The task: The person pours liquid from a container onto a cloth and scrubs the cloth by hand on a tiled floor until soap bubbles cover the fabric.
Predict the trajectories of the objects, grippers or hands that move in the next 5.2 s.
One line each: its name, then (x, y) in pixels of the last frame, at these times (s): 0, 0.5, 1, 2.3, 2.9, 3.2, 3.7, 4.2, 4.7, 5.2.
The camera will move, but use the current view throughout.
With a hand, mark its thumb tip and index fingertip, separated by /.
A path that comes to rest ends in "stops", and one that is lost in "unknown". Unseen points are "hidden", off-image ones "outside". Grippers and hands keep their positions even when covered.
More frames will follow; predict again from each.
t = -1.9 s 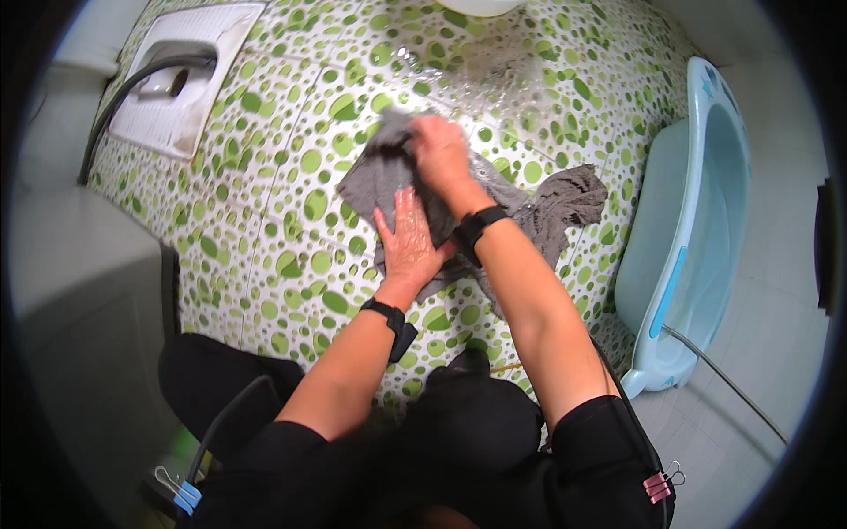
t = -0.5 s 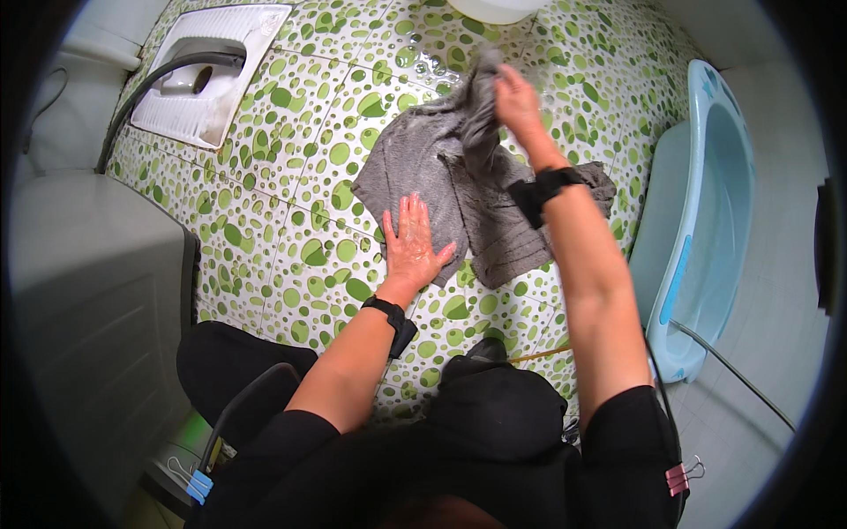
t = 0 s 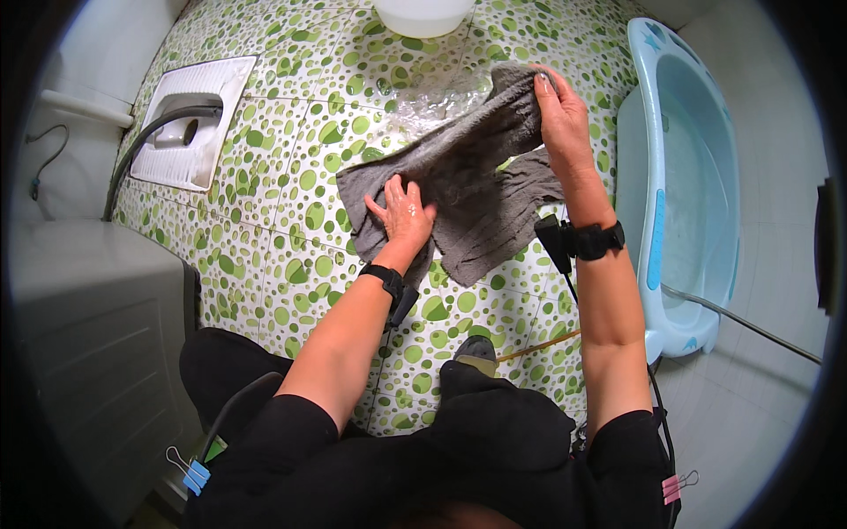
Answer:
gray terry cloth: (443, 152) (514, 137) (490, 215) (435, 242) (429, 235) (439, 216) (434, 225) (424, 247) (431, 220) (440, 206)
gray cloth: (496, 222) (496, 222) (496, 222) (496, 222) (496, 222) (491, 224) (483, 228) (475, 232) hidden hidden
left hand: (430, 206)/(412, 190) (446, 210)/(438, 194) (456, 289)/(445, 273) (441, 288)/(431, 246) (449, 286)/(440, 251) (453, 294)/(433, 240) (449, 293)/(428, 243) (456, 291)/(446, 258) (449, 282)/(435, 239) (454, 286)/(437, 231)
right hand: (538, 77)/(527, 67) (601, 52)/(577, 30) (549, 163)/(568, 154) (425, 290)/(422, 271) (430, 275)/(424, 259) (453, 157)/(456, 146) (430, 220)/(432, 204) (427, 289)/(422, 272) (446, 211)/(453, 202) (462, 144)/(468, 141)

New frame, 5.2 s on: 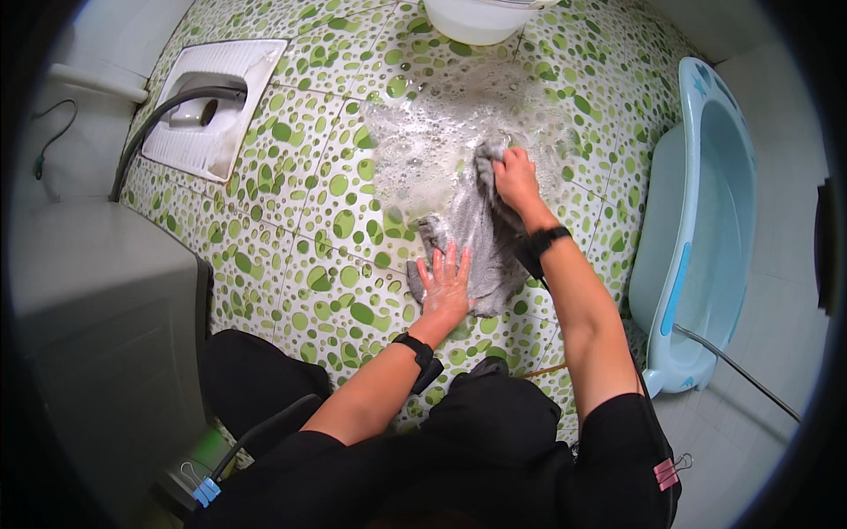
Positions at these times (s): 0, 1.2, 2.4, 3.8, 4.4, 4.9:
gray terry cloth: (466, 225) (466, 220) (531, 161) (449, 220) (443, 239) (430, 261)
left hand: (472, 304)/(461, 250) (470, 285)/(455, 242) (444, 229)/(445, 213) (455, 262)/(425, 225) (457, 273)/(428, 236) (455, 272)/(431, 236)
right hand: (494, 164)/(500, 161) (500, 173)/(502, 162) (546, 130)/(543, 113) (455, 181)/(457, 162) (437, 209)/(441, 197) (437, 297)/(430, 274)

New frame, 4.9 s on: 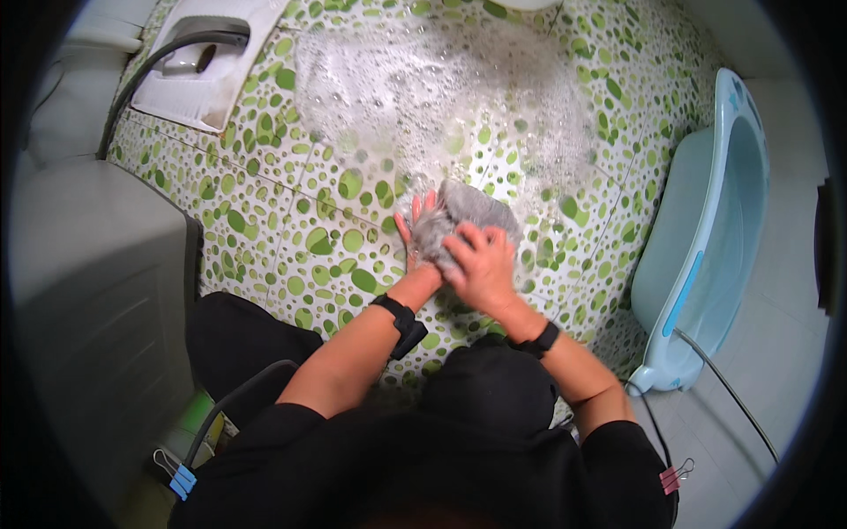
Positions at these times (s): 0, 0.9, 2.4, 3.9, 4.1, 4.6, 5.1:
gray terry cloth: (447, 227) (451, 214) (467, 221) (468, 226) (468, 259) (472, 209) (468, 212)
left hand: (471, 241)/(449, 200) (471, 246)/(439, 204) (466, 255)/(445, 213) (465, 184)/(458, 187) (465, 258)/(457, 250) (474, 154)/(458, 159) (465, 242)/(465, 224)
right hand: (450, 268)/(447, 242) (463, 217)/(468, 211) (455, 240)/(464, 230) (486, 195)/(486, 180) (471, 272)/(475, 257) (485, 158)/(487, 162) (467, 250)/(475, 231)

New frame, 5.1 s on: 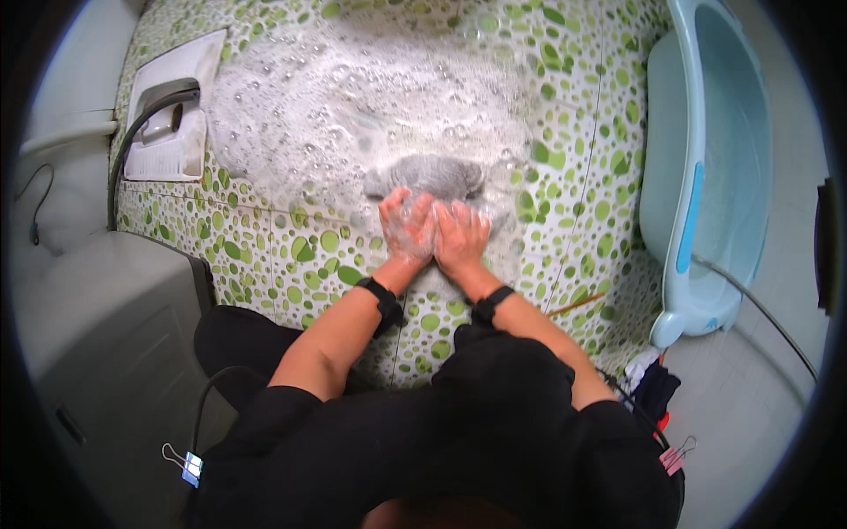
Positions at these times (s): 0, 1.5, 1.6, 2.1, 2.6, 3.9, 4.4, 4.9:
gray terry cloth: (427, 185) (422, 127) (431, 132) (416, 163) (431, 174) (436, 177) (449, 222) (447, 194)
left hand: (433, 216)/(428, 198) (432, 138)/(415, 142) (431, 138)/(415, 137) (431, 182)/(406, 153) (428, 156)/(412, 158) (388, 134)/(390, 136) (460, 241)/(443, 223) (448, 150)/(442, 155)
right hand: (437, 224)/(438, 202) (433, 130)/(445, 137) (441, 116)/(446, 128) (408, 185)/(411, 154) (432, 142)/(445, 138) (481, 115)/(495, 102) (455, 258)/(458, 228) (461, 152)/(466, 138)

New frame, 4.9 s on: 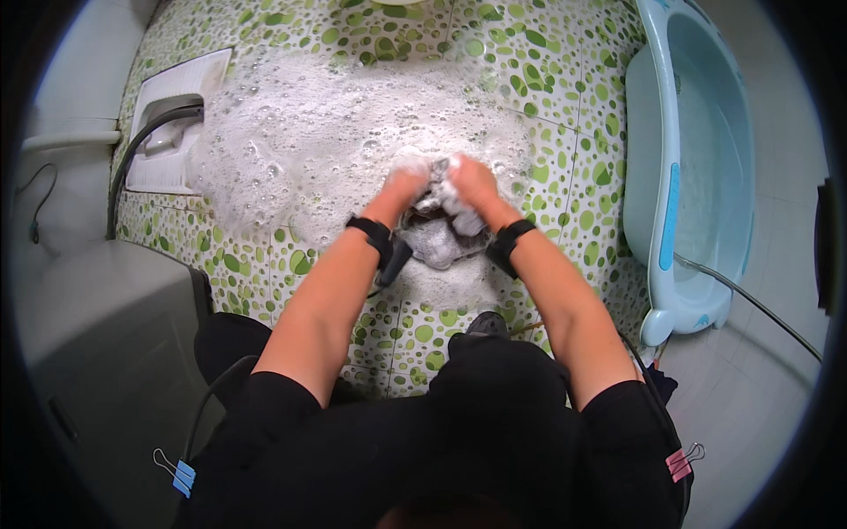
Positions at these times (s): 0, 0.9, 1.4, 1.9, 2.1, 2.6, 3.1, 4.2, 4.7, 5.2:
gray terry cloth: (437, 212) (436, 218) (416, 177) (431, 233) (428, 224) (433, 214) (401, 235) (399, 211) (354, 184) (359, 191)
left hand: (436, 170)/(431, 176) (440, 228)/(432, 206) (371, 145)/(368, 134) (431, 229)/(421, 218) (413, 177)/(408, 184) (412, 155)/(407, 148) (368, 213)/(387, 207) (395, 197)/(388, 200) (298, 167)/(288, 166) (378, 174)/(371, 169)
right hand: (449, 172)/(453, 159) (442, 242)/(440, 213) (460, 130)/(470, 119) (443, 240)/(438, 223) (434, 194)/(430, 176) (418, 195)/(420, 169) (414, 235)/(409, 218) (406, 233)/(412, 226) (516, 161)/(518, 156) (442, 179)/(448, 169)

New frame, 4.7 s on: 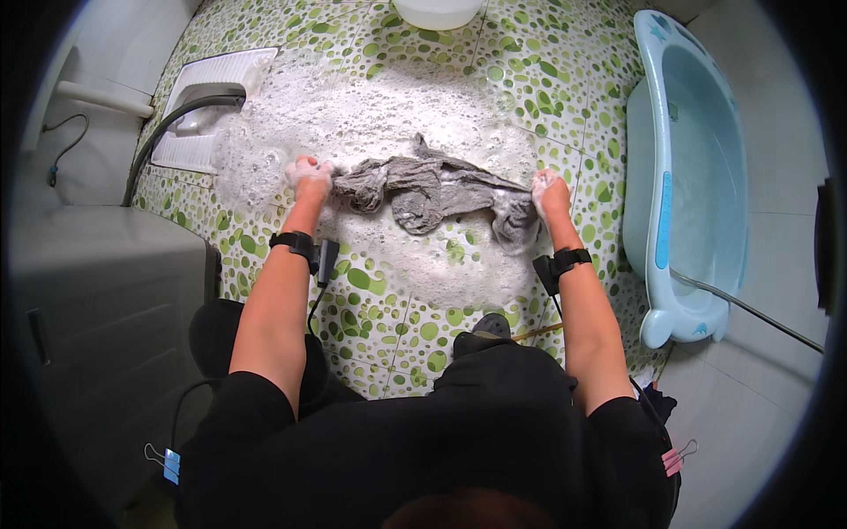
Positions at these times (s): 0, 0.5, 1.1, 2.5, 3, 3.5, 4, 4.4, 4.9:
gray terry cloth: (384, 185) (392, 186) (346, 185) (440, 137) (459, 175) (440, 197) (420, 227) (424, 198) (418, 234)
gray cloth: (490, 201) (479, 207) (537, 198) stops
left hand: (336, 161)/(325, 159) (412, 172)/(405, 168) (356, 186)/(352, 189) (314, 92)/(317, 74) (397, 195)/(387, 194) (438, 225)/(416, 182) (439, 240)/(412, 210) stops
right hand: (533, 179)/(535, 175) (466, 187)/(472, 179) (567, 199)/(574, 197) (562, 121)/(557, 121) (530, 149)/(536, 138) (449, 174)/(460, 158) (412, 237)/(410, 224) (426, 190)/(425, 184) (411, 239)/(408, 226)

